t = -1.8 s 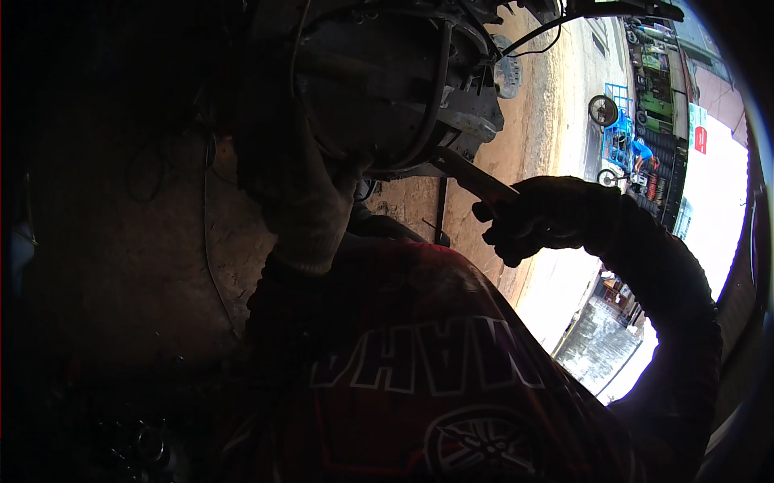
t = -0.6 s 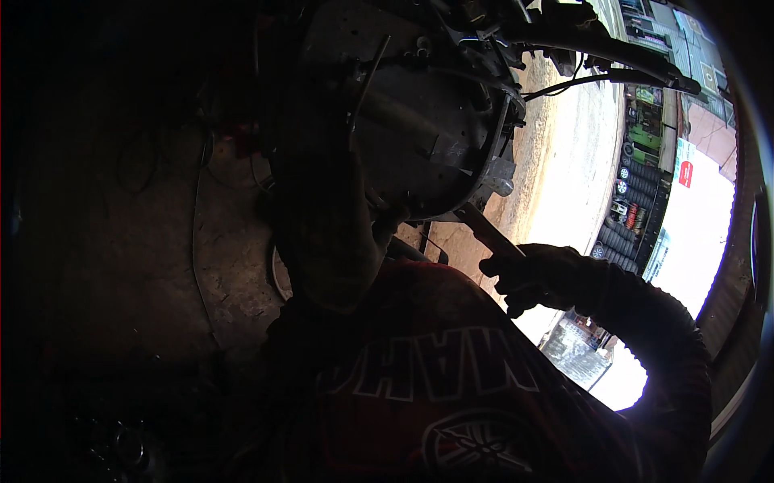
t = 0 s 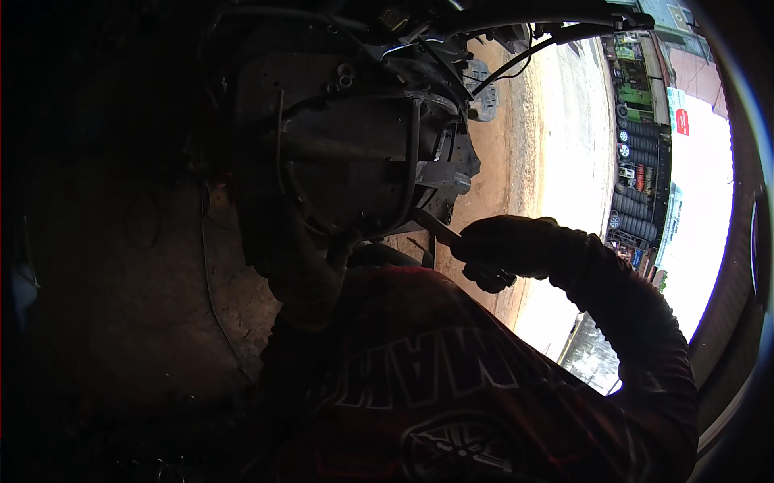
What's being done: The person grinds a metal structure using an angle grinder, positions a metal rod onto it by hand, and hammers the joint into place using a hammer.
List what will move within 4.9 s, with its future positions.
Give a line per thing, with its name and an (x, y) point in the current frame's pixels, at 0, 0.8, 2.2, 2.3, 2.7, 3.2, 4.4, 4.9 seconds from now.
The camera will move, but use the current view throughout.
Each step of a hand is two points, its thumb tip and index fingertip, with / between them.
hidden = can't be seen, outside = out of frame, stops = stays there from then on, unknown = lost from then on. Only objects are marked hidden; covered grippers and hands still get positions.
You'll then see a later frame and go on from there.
round welded metal frame: (363, 163) (345, 142) (357, 141) (362, 139) (351, 123) (375, 136) (375, 136) (375, 156)
locking pliers: (440, 231) (457, 249) stops
curved metal rod: (283, 181) (269, 171) (291, 115) (296, 114) (374, 168) (447, 225) stops
short steel pipe: (357, 151) (389, 151) (417, 149) (426, 149) (437, 153) stops
left hand: (363, 234)/(290, 200) (317, 222)/(275, 184) (315, 167)/(318, 119) (322, 166)/(315, 118) (295, 172)/(272, 150) (348, 201)/(344, 164) (566, 241)/(573, 217) (410, 100)/(405, 88)
right hand: (459, 244)/(465, 261) (421, 142)/(417, 137) (437, 145)/(441, 127) (444, 142)/(448, 129) (459, 177)/(445, 167) (488, 230)/(469, 214) (461, 152)/(464, 145) (448, 135)/(447, 130)

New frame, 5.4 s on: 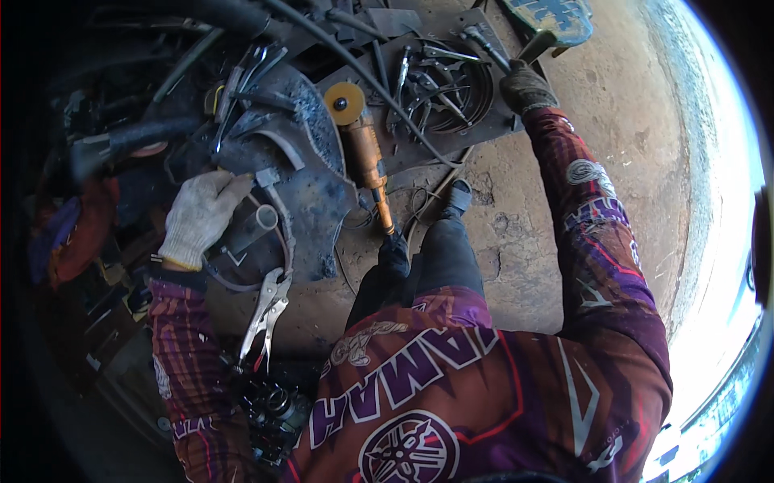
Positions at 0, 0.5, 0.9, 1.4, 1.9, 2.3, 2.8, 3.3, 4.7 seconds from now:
ball-peen hammer: (490, 50) (470, 183) (325, 267) (334, 266) (335, 270) (332, 280) (359, 285) (365, 295) (312, 285)
round welded metal frame: (248, 229) (255, 222) (268, 212) (274, 207) (265, 218) (265, 216) (261, 219) (262, 218) (270, 220)
left hand: (240, 186)/(233, 190) (250, 165)/(245, 168) (252, 156)/(261, 139) (259, 153)/(268, 133) (246, 153)/(258, 137) (245, 153)/(254, 133) (262, 156)/(250, 144) (252, 158)/(256, 138) (250, 155)/(261, 136)
right hand: (508, 71)/(513, 67) (461, 215)/(459, 196) (356, 293)/(353, 275) (346, 297)/(343, 279) (336, 304)/(326, 295) (329, 307)/(320, 298) (331, 317)/(325, 297) (328, 322)/(331, 298) (321, 315)/(330, 295)

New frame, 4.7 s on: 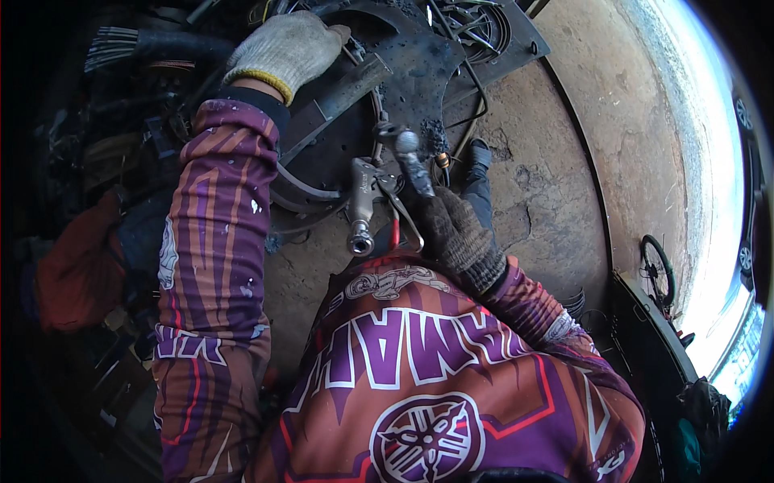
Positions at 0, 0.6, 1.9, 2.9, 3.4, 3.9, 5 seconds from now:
ball-peen hammer: (411, 163) (432, 160) (509, 42) (378, 22) (351, 50) (337, 27) (488, 22)
round welded metal frame: (327, 127) (334, 121) (308, 108) (297, 113) (305, 117) stops
left hand: (316, 40)/(324, 30) (344, 26)/(308, 27) (318, 38)/(310, 57) (255, 77)/(240, 81) (258, 73)/(243, 82) (257, 76)/(243, 85) (249, 89)/(240, 91)
right hand: (417, 218)/(413, 206) (428, 210)/(424, 201) (527, 78)/(503, 94) (448, 43)/(415, 22) (421, 39)/(386, 29) (406, 21)/(379, 16) (498, 45)/(502, 49)

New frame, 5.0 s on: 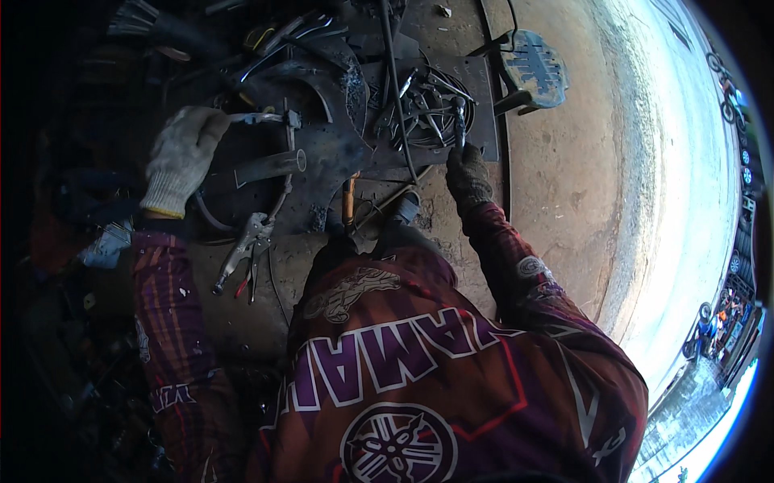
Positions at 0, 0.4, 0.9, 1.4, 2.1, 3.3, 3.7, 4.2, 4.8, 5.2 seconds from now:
round welded metal frame: (248, 169) (254, 167) (253, 166) (230, 169) stops
curved metal rod: (208, 217) (208, 217) (208, 217) (208, 217) (208, 217) (208, 217) (206, 204) (212, 200) (208, 199) (206, 197)
left hand: (223, 118)/(217, 111) (226, 115)/(220, 107) (232, 112)/(222, 103) (125, 169)/(135, 149) (175, 183)/(186, 165) (185, 213)/(191, 176) (178, 200)/(175, 141) (198, 183)/(200, 140) (208, 192)/(205, 167) (204, 196)/(207, 175)
right hand: (457, 147)/(461, 149) (461, 138)/(471, 134) (452, 141)/(469, 139) (468, 217)/(485, 213) (378, 276)/(396, 266) (290, 263)/(303, 255) (237, 229)/(247, 229) (232, 227)/(242, 237) (209, 239)/(225, 235) (202, 231)/(210, 221)

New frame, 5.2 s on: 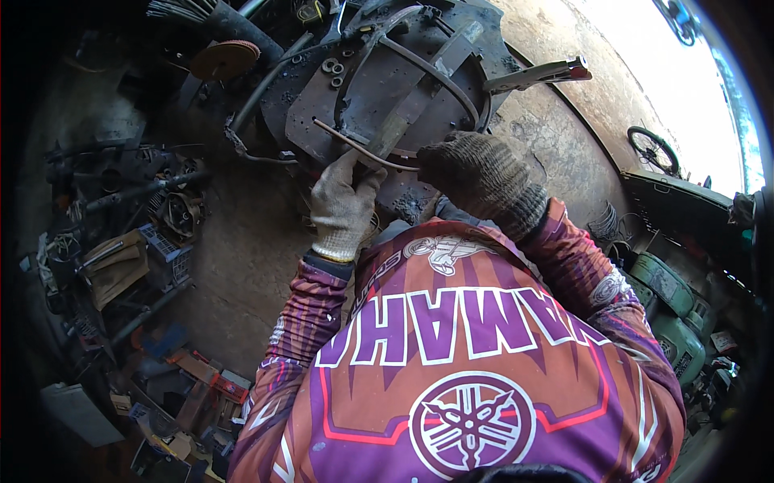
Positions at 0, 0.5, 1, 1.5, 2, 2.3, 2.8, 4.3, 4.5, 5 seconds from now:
curved metal rod: (387, 163) (381, 164) (381, 163) (389, 163) (396, 165) (399, 174) (402, 172) (410, 170) (414, 170) (322, 126)
short steel pipe: (429, 82) (429, 82) (429, 82) (429, 82) (429, 82) (426, 74) (428, 65) (471, 40) (452, 56) (455, 59)
left hand: (379, 173)/(363, 153) (388, 180)/(377, 162) (378, 173)/(370, 151) (388, 167)/(361, 144) (383, 164)/(355, 148) (377, 162)/(353, 152) (375, 166)/(350, 154) (359, 143)/(360, 140) (360, 143)/(362, 139) (361, 141)/(339, 128)
right hand: (429, 173)/(423, 161) (422, 173)/(426, 163) (421, 173)/(429, 161) (441, 151)/(436, 129) outside (455, 26)/(461, 34) (470, 6)/(454, 5) (379, 121)/(351, 97) (371, 145)/(349, 127) (366, 139)/(346, 118)

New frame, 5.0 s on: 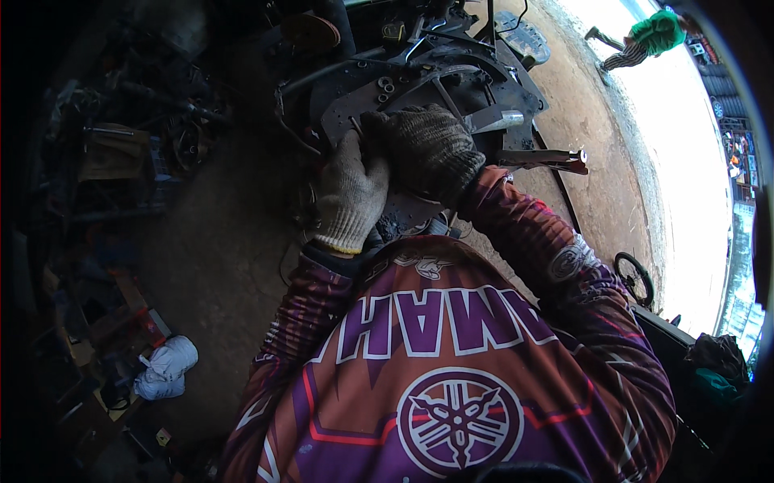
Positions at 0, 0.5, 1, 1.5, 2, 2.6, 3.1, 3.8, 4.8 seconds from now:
round welded metal frame: (441, 97) (441, 97) (441, 97) (441, 97) (439, 117) (441, 129) (446, 128) stops
curved metal rod: (356, 124) (351, 126) (390, 183) (391, 180) (392, 172) (389, 181) (399, 183) stops
short steel pipe: (484, 121) (482, 120) (438, 127) stops
left hand: (379, 151)/(367, 134) (374, 154)/(357, 138) (376, 153)/(377, 138) (374, 157)/(356, 133) (370, 152)/(359, 116) (337, 143)/(342, 114) (370, 141)/(358, 119) (381, 152)/(360, 129) (386, 151)/(366, 126)
right hand: (384, 151)/(377, 128) (376, 146)/(377, 126) (411, 218)/(399, 173) (410, 207)/(407, 195) (412, 193)/(416, 187) (432, 204)/(490, 173) (428, 193)/(492, 176) (418, 197)/(476, 183) (410, 191)/(480, 184)

